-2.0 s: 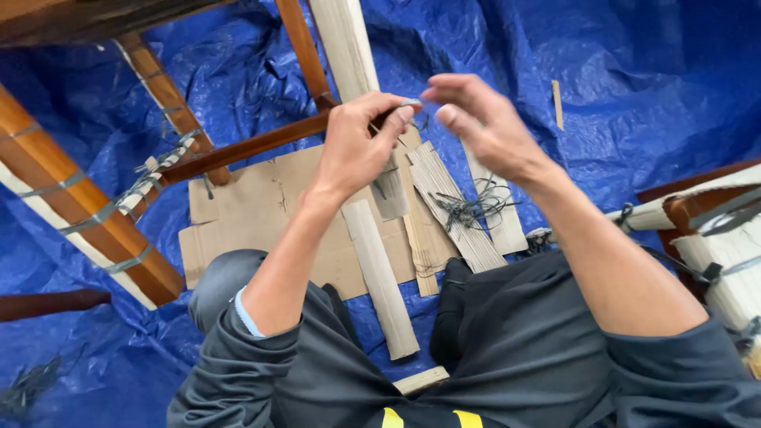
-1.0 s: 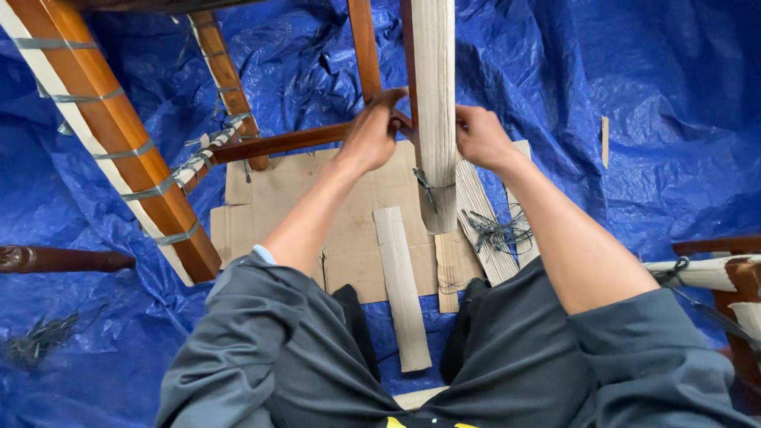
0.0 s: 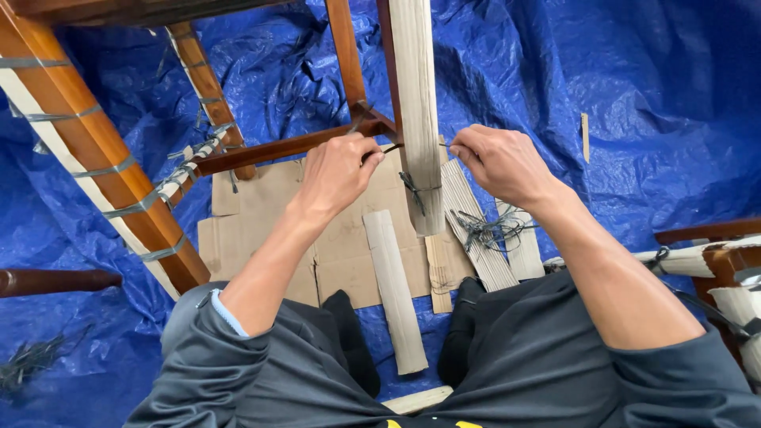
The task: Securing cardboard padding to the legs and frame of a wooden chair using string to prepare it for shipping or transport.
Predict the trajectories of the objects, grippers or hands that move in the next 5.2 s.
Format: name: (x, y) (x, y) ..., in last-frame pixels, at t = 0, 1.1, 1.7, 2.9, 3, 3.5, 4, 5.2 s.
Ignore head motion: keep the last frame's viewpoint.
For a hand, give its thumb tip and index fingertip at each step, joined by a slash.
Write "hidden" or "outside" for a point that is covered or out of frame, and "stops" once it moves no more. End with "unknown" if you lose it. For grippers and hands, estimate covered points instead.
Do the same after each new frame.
grey plastic string piece: (396, 145) (420, 155) (414, 155) (437, 161) (441, 154) (437, 144) (440, 144) (418, 151)
left hand: (379, 156)/(376, 157) (435, 165)/(443, 145) (431, 154)/(430, 144) (454, 172)/(447, 157) (465, 162)/(454, 147) (433, 161)/(432, 121) (423, 163)/(420, 151) (418, 142)/(419, 172)
right hand: (453, 150)/(459, 148) (436, 167)/(441, 160) (586, 71)/(605, 53) (433, 164)/(437, 157) (432, 164)/(433, 153) (432, 153)/(420, 156) (433, 152)/(430, 164) (428, 164)/(428, 156)

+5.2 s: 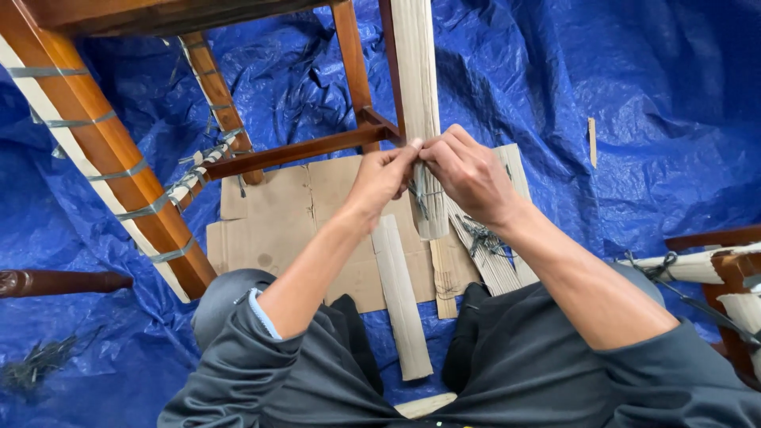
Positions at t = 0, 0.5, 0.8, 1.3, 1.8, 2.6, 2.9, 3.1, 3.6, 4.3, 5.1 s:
grey plastic string piece: (419, 152) (420, 156) (415, 155) (419, 143) (413, 140) (415, 143) (418, 147) (417, 146) (417, 146) (438, 145) (438, 145)
left hand: (419, 143)/(419, 173) (390, 152)/(394, 165) (389, 157)/(386, 171) (418, 147)/(413, 144) (408, 153)/(408, 143) (409, 141)/(409, 129) (410, 147)/(412, 136) (410, 144)/(414, 132) (393, 149)/(390, 141) (355, 213)/(352, 194) (369, 218)/(363, 200)
right hand: (428, 164)/(427, 157) (452, 166)/(451, 162) (441, 153)/(439, 150) (424, 140)/(426, 138) (420, 149)/(422, 144) (424, 148)/(426, 142) (426, 146)/(426, 143) (425, 147)/(425, 143) (439, 159)/(441, 138) outside outside

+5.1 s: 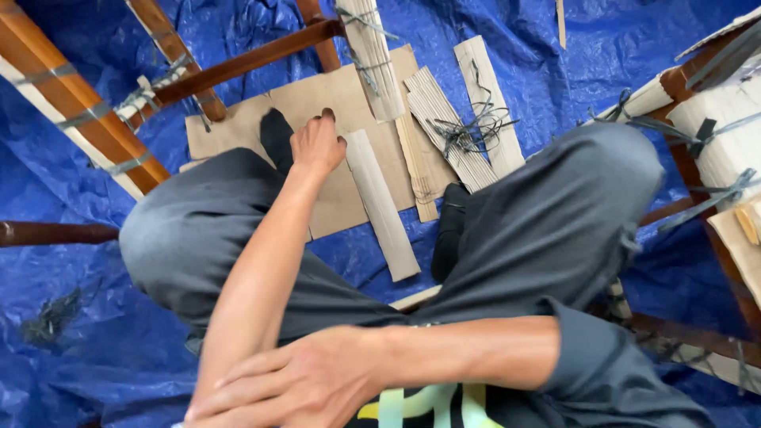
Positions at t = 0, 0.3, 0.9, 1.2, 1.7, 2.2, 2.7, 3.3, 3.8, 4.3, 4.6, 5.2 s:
tangled bundle of grey strings: (468, 132) (468, 132) (495, 129) outside outside (486, 44) (461, 91) stops
grey plastic string piece: hidden hidden hidden hidden hidden outside outside (353, 6) outside outside outside outside
left hand: (335, 136)/(326, 119) (326, 108)/(321, 88) (333, 49)/(333, 39) (359, 23)/(361, 9) outside outside outside (344, 17)/outside outside outside outside outside
right hand: outside/(212, 420) (488, 62)/(491, 60) (482, 102)/(487, 115) outside outside (514, 50)/(509, 42) outside outside outside outside outside outside

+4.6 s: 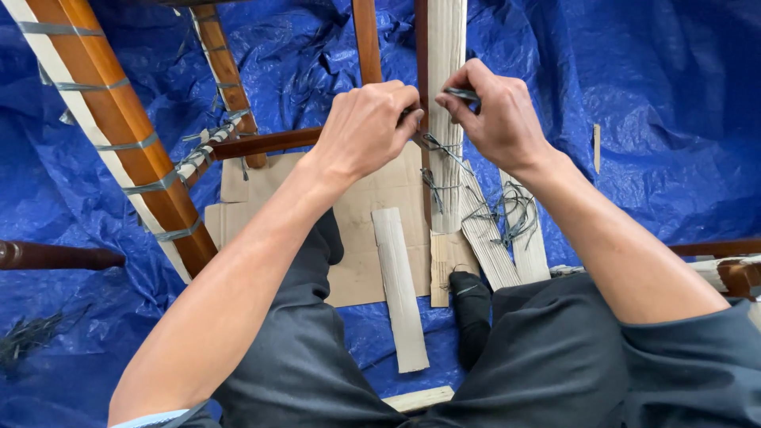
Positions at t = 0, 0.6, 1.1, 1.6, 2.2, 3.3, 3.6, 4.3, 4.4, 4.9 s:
grey plastic string piece: (449, 94) (434, 105) (423, 112) (421, 102) (436, 96) (413, 101) (425, 97) stops
left hand: (418, 112)/(408, 112) (432, 92)/(418, 95) (418, 106)/(410, 105) (409, 93)/(414, 111) (427, 89)/(416, 95) (398, 91)/(391, 98) (427, 121)/(425, 112) (424, 103)/(420, 97) (422, 102)/(416, 100) (427, 104)/(422, 97)
right hand: (440, 96)/(453, 89) (431, 108)/(431, 101) (438, 114)/(435, 106) (444, 113)/(446, 109) (451, 96)/(458, 95) (442, 105)/(434, 99) (433, 95)/(434, 91) (436, 96)/(433, 94) (436, 94)/(436, 94) (437, 85)/(447, 82)

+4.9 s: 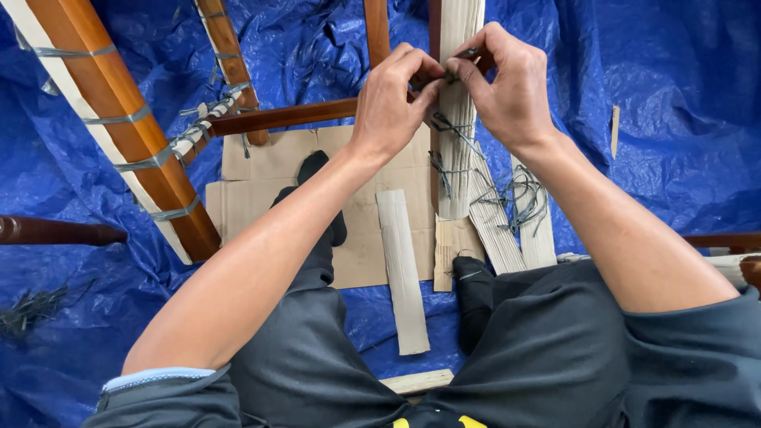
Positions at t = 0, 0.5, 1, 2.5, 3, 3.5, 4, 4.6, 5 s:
grey plastic string piece: hidden hidden hidden hidden hidden hidden hidden (569, 54) (504, 92)
left hand: (442, 81)/(437, 73) (440, 77)/(433, 70) (434, 78)/(427, 83) (431, 84)/(421, 83) (405, 75)/(396, 64) (390, 62)/(391, 46) (409, 65)/(406, 52) (401, 59)/(399, 47) (500, 139)/(502, 77)
right hand: (454, 59)/(466, 56) (449, 89)/(454, 76) (456, 77)/(454, 79) (470, 45)/(484, 56) (555, 44)/(559, 47) (520, 187)/(516, 186) (501, 176)/(508, 169) (578, 66)/(570, 51) (532, 83)/(522, 89)

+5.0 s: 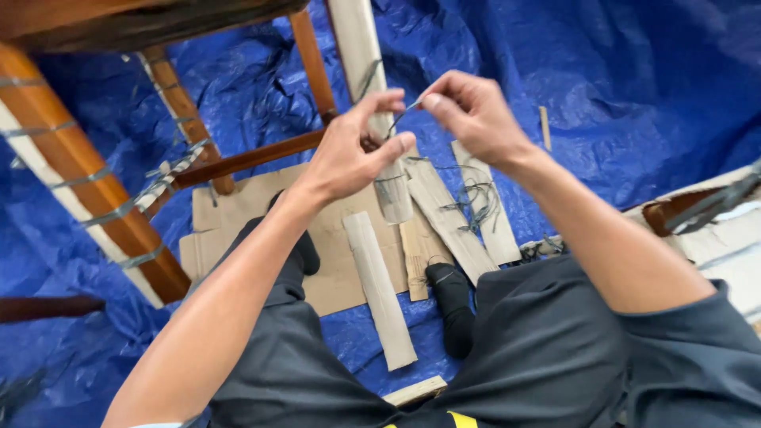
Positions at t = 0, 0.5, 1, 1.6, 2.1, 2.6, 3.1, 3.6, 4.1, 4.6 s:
grey plastic string piece: (413, 107) (406, 111) (397, 117) (448, 28) (392, 82) (396, 78) (367, 72) (352, 55) (341, 78) (344, 87)
left hand: (409, 139)/(400, 94) (371, 101)/(368, 118) (353, 103)/(346, 111) (324, 88)/(320, 95) (346, 100)/(346, 69) (341, 101)/(332, 105) (339, 79)/(323, 89) (353, 91)/(341, 102) (351, 68)/(337, 79) (342, 84)/(353, 73)
right hand: (431, 96)/(426, 102) (434, 113)/(440, 125) (454, 100)/(465, 95) (498, 37)/(494, 47) (380, 80)/(373, 82) (415, 75)/(400, 72) (386, 63)/(381, 61) (358, 59)/(364, 62) (352, 88)/(353, 85) (365, 89)/(350, 82)

